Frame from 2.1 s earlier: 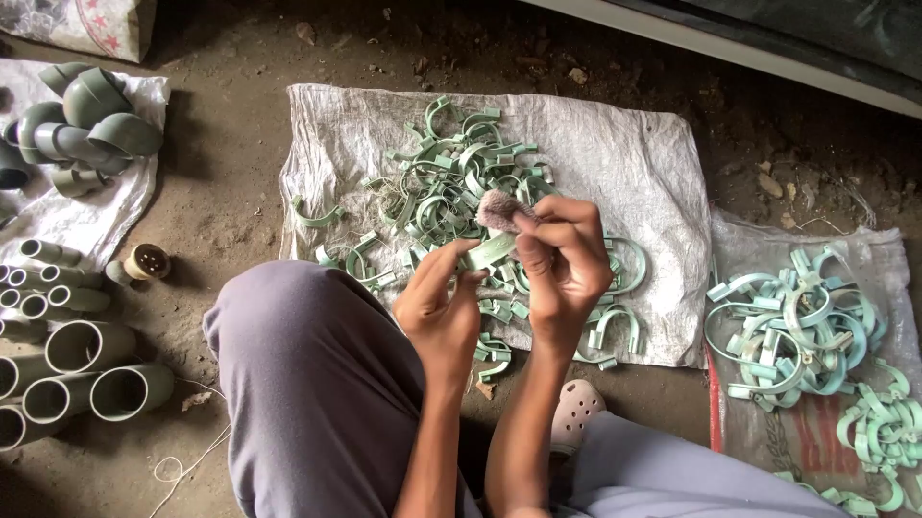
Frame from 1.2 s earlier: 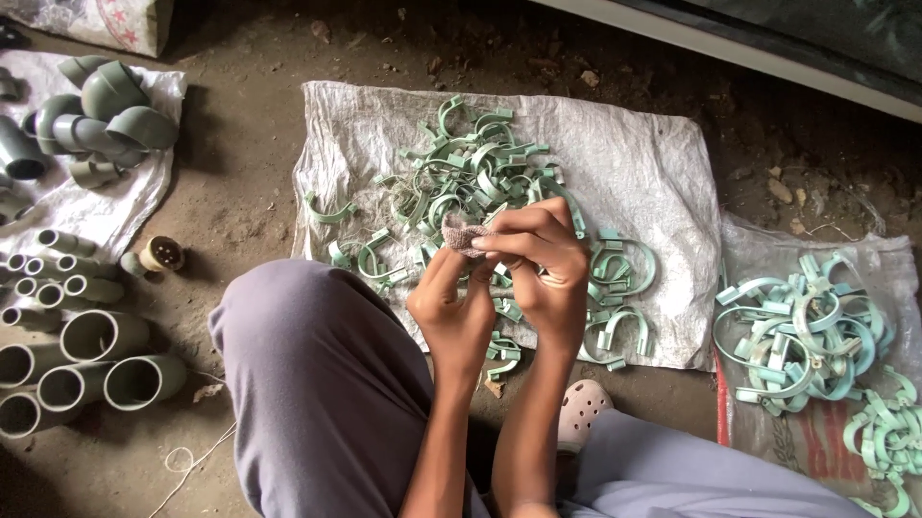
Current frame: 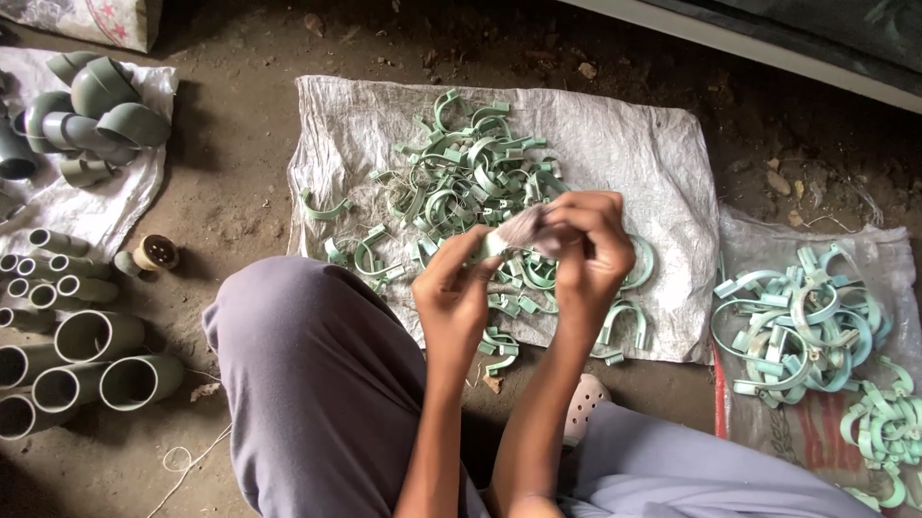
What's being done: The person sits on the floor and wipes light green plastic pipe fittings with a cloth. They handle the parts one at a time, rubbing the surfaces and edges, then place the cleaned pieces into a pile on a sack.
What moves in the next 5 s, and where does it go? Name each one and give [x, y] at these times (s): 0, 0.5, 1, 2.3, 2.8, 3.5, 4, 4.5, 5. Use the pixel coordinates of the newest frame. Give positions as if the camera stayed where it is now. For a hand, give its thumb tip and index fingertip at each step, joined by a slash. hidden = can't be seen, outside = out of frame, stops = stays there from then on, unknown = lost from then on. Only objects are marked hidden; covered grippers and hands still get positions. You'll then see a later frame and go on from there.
light green plastic pipe clamp: [498, 242] [507, 231] [503, 223] [449, 206] [447, 201] [463, 214] [458, 207] [451, 201] [447, 205]
pinkish-brown cloth: [527, 227] [566, 217] [534, 211] [516, 220] [513, 203] [518, 196] [476, 250] [503, 210] [478, 216]
left hand: [499, 258]/[489, 227] [492, 257]/[482, 224] [483, 246]/[483, 214] [408, 245]/[417, 221] [418, 240]/[425, 219] [425, 238]/[439, 213] [425, 237]/[435, 215] [428, 235]/[437, 217] [416, 242]/[426, 220]
right hand: [557, 210]/[547, 222] [606, 204]/[594, 201] [564, 192]/[551, 188] [538, 221]/[539, 207] [513, 221]/[537, 171] [508, 216]/[560, 161] [502, 220]/[500, 210] [560, 213]/[549, 217] [521, 210]/[509, 214]

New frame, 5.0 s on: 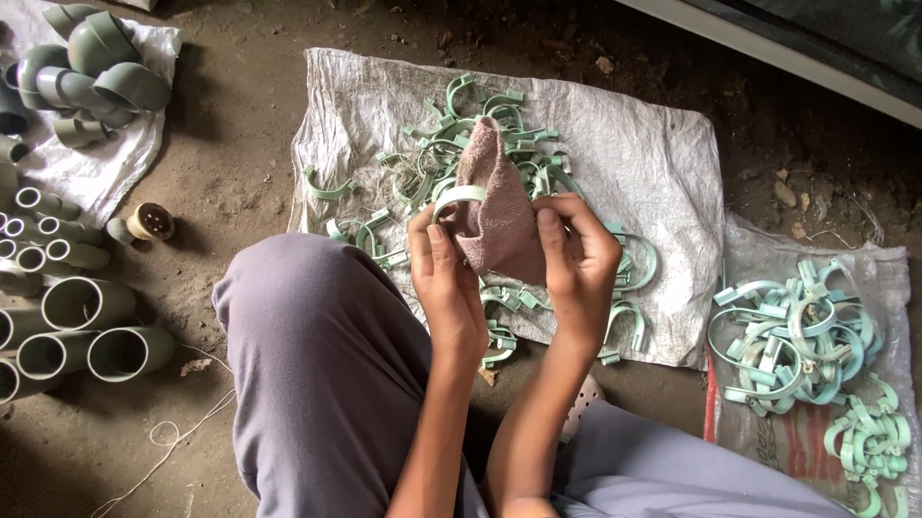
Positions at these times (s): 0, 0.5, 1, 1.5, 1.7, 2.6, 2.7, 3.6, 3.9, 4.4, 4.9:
light green plastic pipe clamp: [464, 194] [466, 198] [467, 197] [463, 197] [463, 198] [467, 198] [472, 194] [493, 232] [487, 272] [488, 275] [496, 247]
pinkish-brown cloth: [498, 209] [495, 221] [498, 205] [495, 238] [495, 239] [507, 236] [523, 233] [522, 245] [470, 230] [468, 223] [476, 189]
left hand: [430, 231]/[441, 208] [436, 226]/[449, 206] [443, 225]/[460, 209] [440, 226]/[457, 208] [439, 226]/[457, 212] [441, 223]/[462, 212] [441, 223]/[461, 214] [477, 235]/[502, 223] [471, 241]/[489, 235] [483, 237]/[502, 234] [487, 232]/[510, 234]
right hand: [545, 206]/[530, 209] [513, 220]/[521, 246] [511, 214]/[511, 229] [512, 216]/[525, 259] [522, 210]/[517, 257] [529, 209]/[525, 254] [548, 208]/[539, 247] [557, 273]/[555, 260] [511, 242]/[483, 253] [537, 252]/[489, 247] [539, 216]/[491, 204]

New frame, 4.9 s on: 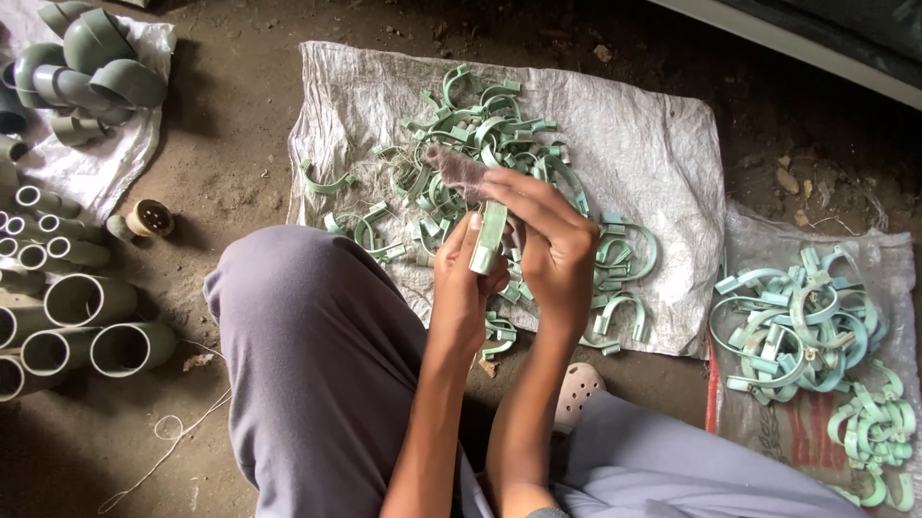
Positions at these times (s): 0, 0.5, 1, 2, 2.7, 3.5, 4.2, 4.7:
light green plastic pipe clamp: [488, 236] [489, 262] [501, 259] [512, 242] [523, 207] [504, 232] [506, 212] [544, 228]
pinkish-brown cloth: [464, 176] [476, 221] [490, 191] [573, 210] [635, 223] [500, 195] [525, 195] [546, 204]
left hand: [479, 220]/[503, 222] [480, 222]/[499, 224] [480, 210]/[505, 205] [484, 227]/[507, 221] [506, 232]/[506, 205] [506, 240]/[506, 211] [506, 231]/[507, 198] [545, 245]/[544, 216]
right hand: [528, 202]/[479, 190] [528, 228]/[503, 216] [525, 220]/[510, 209] [602, 204]/[596, 199] [695, 207]/[695, 192] [538, 214]/[521, 209] [556, 211]/[544, 198] [586, 189]/[565, 191]

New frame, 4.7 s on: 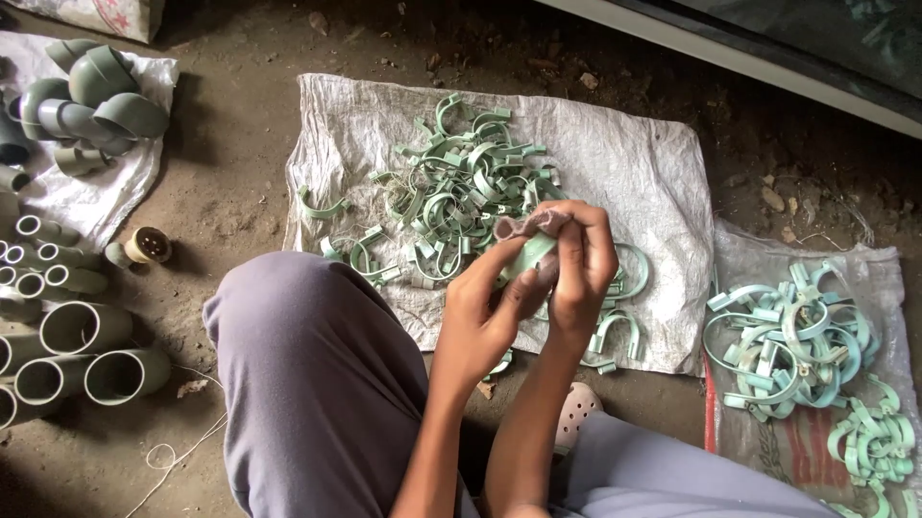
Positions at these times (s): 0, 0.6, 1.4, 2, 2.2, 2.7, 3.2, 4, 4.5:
light green plastic pipe clamp: [532, 253] [534, 234] [536, 254] [513, 193] [511, 200] [507, 174] [506, 176] [554, 225] [588, 219]
pinkish-brown cloth: [533, 230] [540, 270] [560, 272] [524, 245] [533, 239] [527, 250] [508, 254] [548, 252] [551, 279]
left hand: [533, 270]/[532, 241] [480, 246]/[491, 217] [488, 249]/[504, 243] [511, 253]/[495, 231] [513, 255]/[496, 232] [492, 251]/[480, 226] [475, 245]/[477, 223] [518, 269]/[504, 239] [533, 280]/[531, 252]
right hand: [570, 216]/[552, 217] [593, 219]/[583, 211] [590, 233]/[589, 220] [520, 221]/[517, 219] [532, 213]/[530, 215] [550, 196]/[555, 195] [526, 214]/[524, 214] [559, 236]/[573, 239] [571, 229]/[578, 226]

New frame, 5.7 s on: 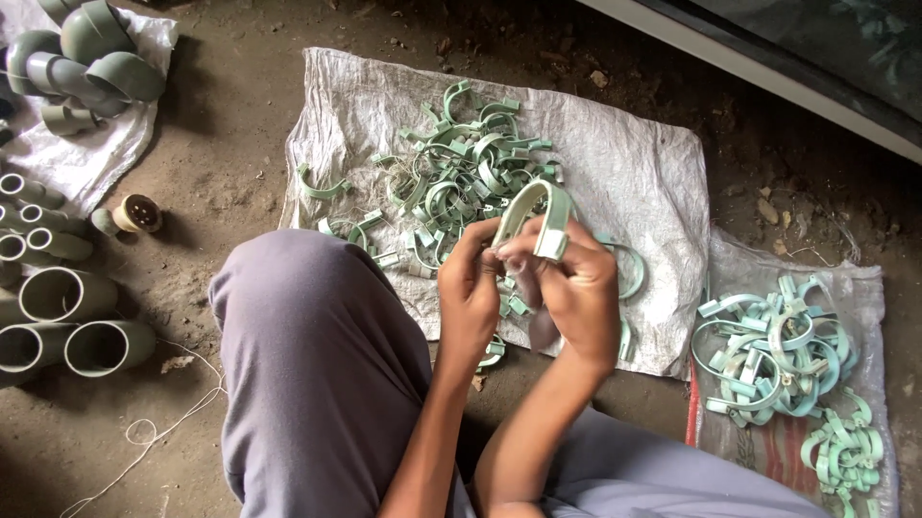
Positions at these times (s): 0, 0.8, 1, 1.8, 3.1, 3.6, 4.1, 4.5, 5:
light green plastic pipe clamp: [537, 201] [547, 190] [552, 190] [574, 210] [552, 183] [548, 189] [540, 204] [559, 193] [568, 210]
pinkish-brown cloth: [530, 292] [532, 275] [538, 272] [560, 282] [534, 256] [533, 273] [554, 264] [538, 262] [555, 265]
left hand: [493, 241]/[512, 224] [511, 246]/[522, 233] [518, 249]/[525, 231] [520, 256]/[540, 247] [517, 250]/[520, 231] [510, 245]/[516, 226] [500, 242]/[514, 225] [517, 248]/[527, 227] [527, 252]/[535, 243]
right hand: [533, 221]/[523, 226] [526, 220]/[520, 229] [526, 236]/[517, 249] [571, 235]/[550, 252] [545, 217]/[538, 255] [541, 221]/[543, 265] [568, 218]/[581, 266] [548, 222]/[554, 253] [584, 219]/[582, 237]

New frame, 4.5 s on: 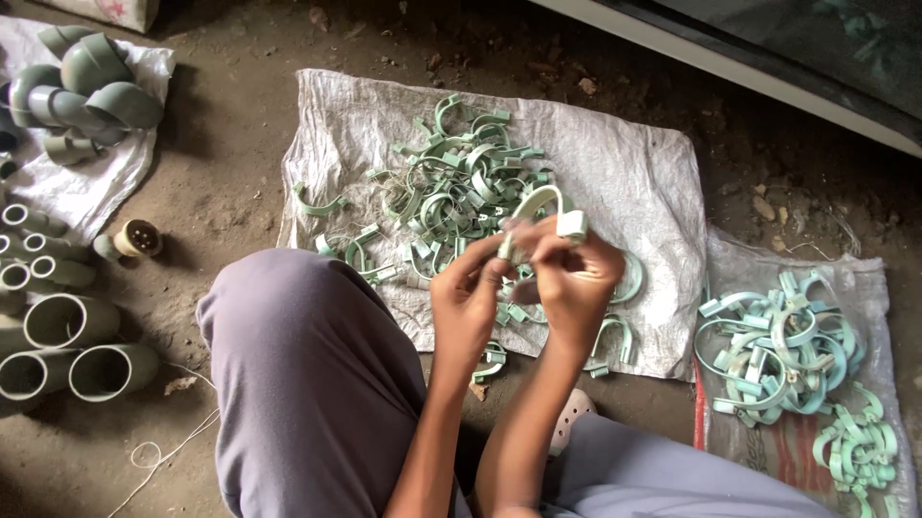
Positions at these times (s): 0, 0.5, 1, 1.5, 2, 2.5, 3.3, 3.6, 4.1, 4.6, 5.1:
light green plastic pipe clamp: [542, 200] [551, 216] [539, 201] [533, 206] [519, 217] [507, 212] [507, 204] [521, 209] [517, 208] [523, 199] [561, 243]
pinkish-brown cloth: [524, 269] [543, 270] [521, 244] [531, 269] [526, 228] [520, 239] [525, 254] [549, 263] [544, 235] [551, 277] [580, 269]
left hand: [504, 256]/[512, 235] [513, 259]/[521, 250] [511, 257]/[521, 257] [508, 257]/[518, 261] [513, 261]/[513, 277] [504, 252]/[507, 269] [490, 248]/[499, 259] [494, 246]/[506, 265] [505, 251]/[513, 260] [501, 257]/[503, 246] [533, 271]/[520, 265]
right hand: [533, 229]/[539, 259] [570, 225]/[568, 242] [531, 216]/[538, 236] [530, 217]/[542, 235] [531, 203]/[525, 237] [524, 200]/[544, 206] [539, 210]/[516, 210] [599, 205]/[552, 219] [537, 208]/[552, 200] [581, 239]/[575, 229] [645, 220]/[642, 215]

